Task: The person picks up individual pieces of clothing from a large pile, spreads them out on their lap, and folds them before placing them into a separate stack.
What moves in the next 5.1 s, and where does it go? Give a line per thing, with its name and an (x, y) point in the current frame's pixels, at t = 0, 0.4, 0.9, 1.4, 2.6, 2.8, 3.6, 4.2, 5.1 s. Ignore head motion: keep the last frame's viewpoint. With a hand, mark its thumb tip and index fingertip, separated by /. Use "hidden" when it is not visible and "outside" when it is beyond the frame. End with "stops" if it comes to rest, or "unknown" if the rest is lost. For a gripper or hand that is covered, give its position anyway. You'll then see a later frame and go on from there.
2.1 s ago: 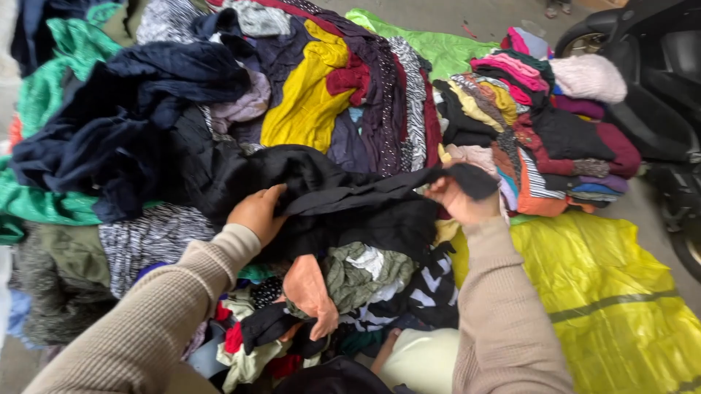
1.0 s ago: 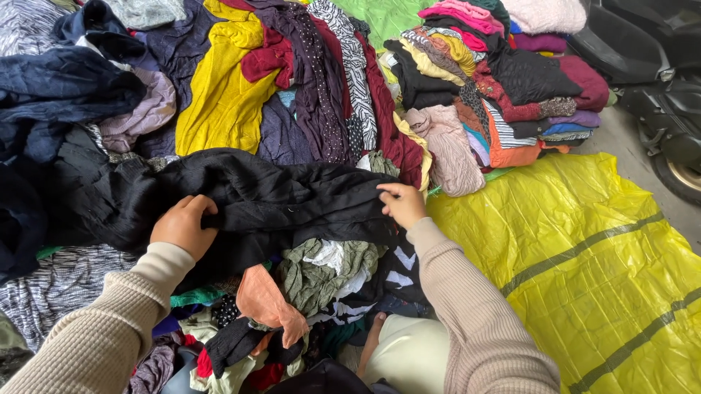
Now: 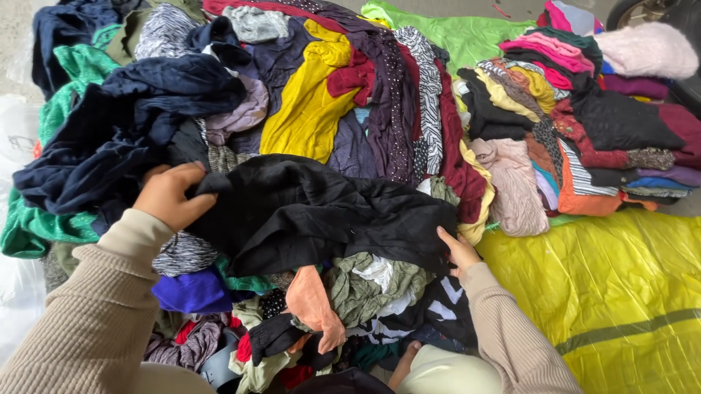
black garment: (323, 213) (312, 214) (338, 220) (339, 226) (335, 215) (338, 209) (323, 217) (295, 226) (302, 216)
left hand: (212, 197)/(205, 190) (194, 170)/(172, 159) (267, 193)/(261, 155) (249, 199)/(249, 196) (311, 255)/(327, 213) (322, 254)/(335, 209) (296, 208)/(287, 208) (279, 236)/(264, 237) (258, 196)/(284, 203)
right hand: (438, 228)/(442, 228) (437, 230)/(440, 234) (431, 229)/(449, 240) (435, 234)/(445, 246) (445, 228)/(456, 226) (434, 229)/(450, 238) (276, 253)/(273, 220) (325, 223)/(340, 214) (272, 318)/(288, 293)

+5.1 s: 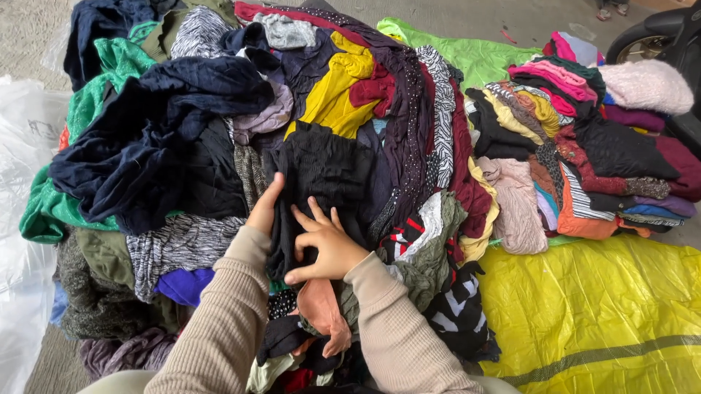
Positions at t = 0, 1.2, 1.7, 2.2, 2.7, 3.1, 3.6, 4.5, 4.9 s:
black garment: (320, 192) (318, 192) (316, 203) (316, 195) (319, 196) (320, 199) (336, 203) (611, 199) (530, 190)
left hand: (282, 169)/(302, 181) (312, 181)/(306, 155) (300, 198)/(295, 176) (301, 263)/(288, 261) (304, 266)/(284, 261) (321, 264)/(313, 270) (352, 277)/(346, 284) (327, 296)/(335, 282) (347, 280)/(345, 297)
right hand: (289, 281)/(303, 261) (304, 218)/(324, 182) (339, 274)/(352, 230) (351, 248)/(357, 246) (349, 247)/(367, 251) (341, 236)/(326, 255) (368, 227)/(358, 226) (646, 193)/(642, 181) (598, 248)/(589, 246)

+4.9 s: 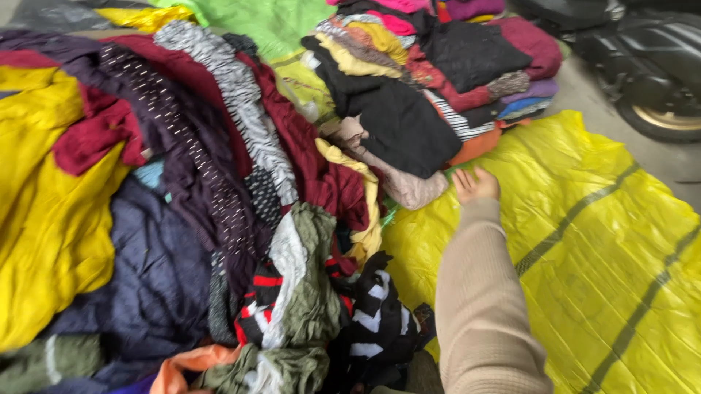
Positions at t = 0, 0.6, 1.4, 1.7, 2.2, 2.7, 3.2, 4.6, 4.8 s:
dark purple top with dotted sleeves: (186, 153) (186, 153) (117, 239) (141, 233) (179, 266) (206, 269) (140, 298) outside (226, 311)
left hand: (202, 380)/(214, 392) (236, 375)/(232, 346) (124, 307)/(186, 294) (99, 314)/(103, 311) outside (138, 281)/(78, 255) outside outside outside
right hand: (477, 164)/(471, 163) (278, 212)/(289, 194) outside outside/(176, 365) (294, 256)/(287, 242) (321, 303)/(316, 281) (345, 285)/(348, 272) (491, 228)/(507, 221) (407, 169)/(417, 152)

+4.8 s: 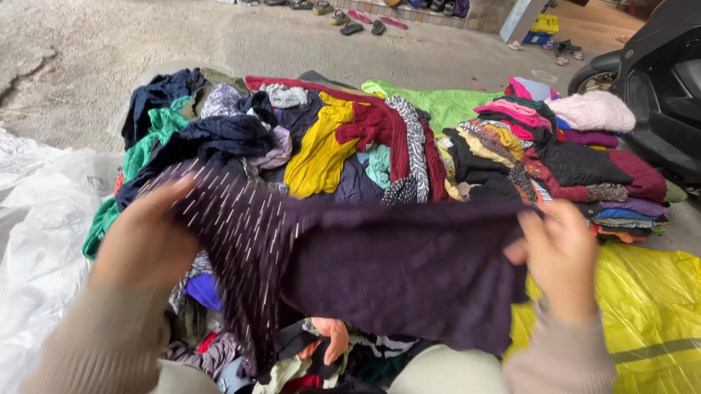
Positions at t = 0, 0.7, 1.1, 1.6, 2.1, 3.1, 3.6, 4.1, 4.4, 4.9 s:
dark purple top with dotted sleeves: (372, 263) (343, 181) (336, 214) (335, 224) (354, 224) (359, 236) (337, 224) (338, 228) (330, 228) (330, 233)
left hand: (196, 182)/(219, 176) (251, 214)/(246, 213) (261, 272)/(247, 271) (281, 285)/(272, 292) (265, 251)/(245, 225) (321, 255)/(299, 222) (225, 243)/(219, 234) (264, 226)/(253, 207) (223, 212)/(218, 208) (223, 236)/(228, 229)
right hand: (527, 212)/(536, 205) (434, 236)/(439, 230) (429, 290)/(432, 281) (355, 300)/(358, 276) (335, 285)/(332, 266) (325, 325)/(302, 292) (333, 379)/(307, 340) (414, 283)/(437, 259) (433, 278)/(442, 271) (451, 314)/(458, 301)

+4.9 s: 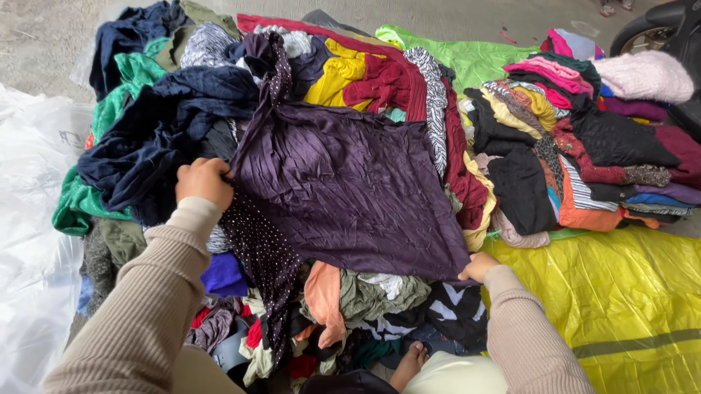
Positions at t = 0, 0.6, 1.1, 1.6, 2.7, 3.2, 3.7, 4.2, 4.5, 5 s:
dark purple top with dotted sleeves: (340, 186) (353, 210) (352, 213) (356, 184) (349, 203) (339, 235) (333, 206) (329, 197) (321, 191) (316, 200)
left hand: (225, 182)/(231, 176) (290, 75)/(295, 79) (231, 76)/(234, 87) (244, 90)/(247, 88) (232, 104)/(227, 112) (229, 173)/(213, 178) (217, 159)/(192, 141) (205, 211)/(197, 216) (213, 220)/(211, 209) (192, 226)/(196, 210)
right hand: (459, 274)/(466, 262) (452, 300)/(459, 282) (459, 278)/(461, 272) (241, 121)/(235, 108) (291, 229)/(294, 189) (448, 111)/(437, 105) (362, 101)/(368, 64) (427, 268)/(452, 247) (427, 258)/(450, 248) (441, 246)/(449, 235)

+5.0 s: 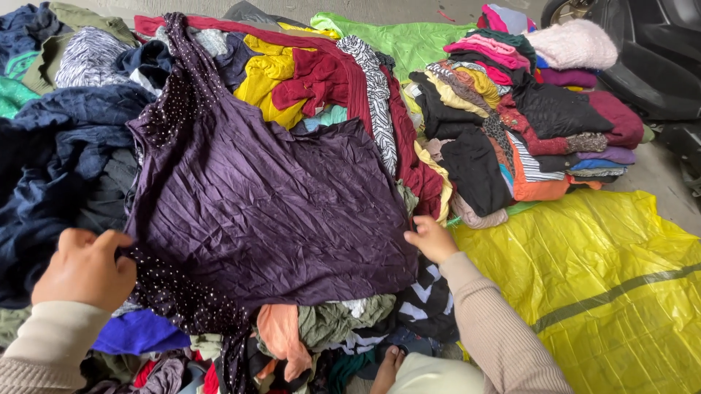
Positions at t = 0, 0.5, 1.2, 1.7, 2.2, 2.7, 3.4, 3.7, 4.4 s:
dark purple top with dotted sleeves: (268, 208) (293, 228) (312, 209) (305, 209) (297, 193) (285, 183) (292, 181) (292, 185) (272, 188)
left hand: (126, 260)/(130, 240) (239, 134)/(236, 101) (249, 130)/(230, 93) (234, 156)/(229, 115) (258, 243)/(247, 188) (174, 299)/(161, 261) (186, 269)/(176, 283) (215, 312)/(203, 310) (213, 378)/(196, 334)
right hand: (405, 234)/(411, 221) (348, 140)/(364, 149) (422, 119)/(426, 117) (372, 179)/(382, 149) (364, 243)/(375, 201) (399, 258)/(418, 241) (415, 245)/(415, 243) (423, 265)/(426, 246) (404, 260)/(419, 255)

